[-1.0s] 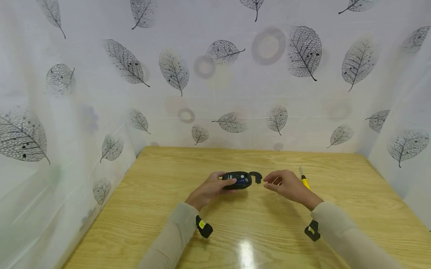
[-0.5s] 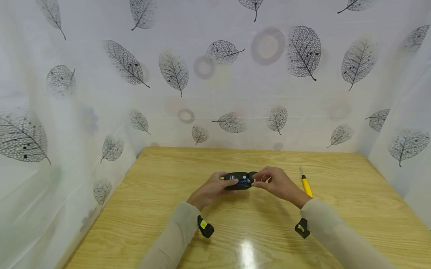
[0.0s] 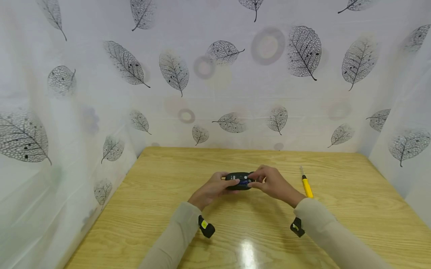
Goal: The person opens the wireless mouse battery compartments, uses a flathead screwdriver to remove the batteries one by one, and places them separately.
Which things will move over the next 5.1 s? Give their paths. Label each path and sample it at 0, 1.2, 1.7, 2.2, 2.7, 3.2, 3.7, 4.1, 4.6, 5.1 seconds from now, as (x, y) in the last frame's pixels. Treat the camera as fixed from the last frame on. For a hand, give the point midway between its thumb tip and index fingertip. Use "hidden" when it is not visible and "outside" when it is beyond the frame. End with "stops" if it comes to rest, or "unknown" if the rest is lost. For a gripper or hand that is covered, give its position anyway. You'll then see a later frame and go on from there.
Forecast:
black wireless mouse: (238, 181) (239, 182) (237, 183) (237, 183) (237, 183) (236, 182) (235, 182) (235, 183) (234, 183) (233, 189)
blue battery: (244, 182) (252, 181) (264, 180) (273, 183) stops
left hand: (237, 178) (237, 181) (235, 181) (235, 180) (234, 180) (234, 180) (233, 180) (232, 181) (231, 180) (231, 186)
right hand: (249, 183) (258, 180) (268, 178) (277, 183) (280, 182) (281, 183) (281, 183) (281, 183) (281, 182) (283, 180)

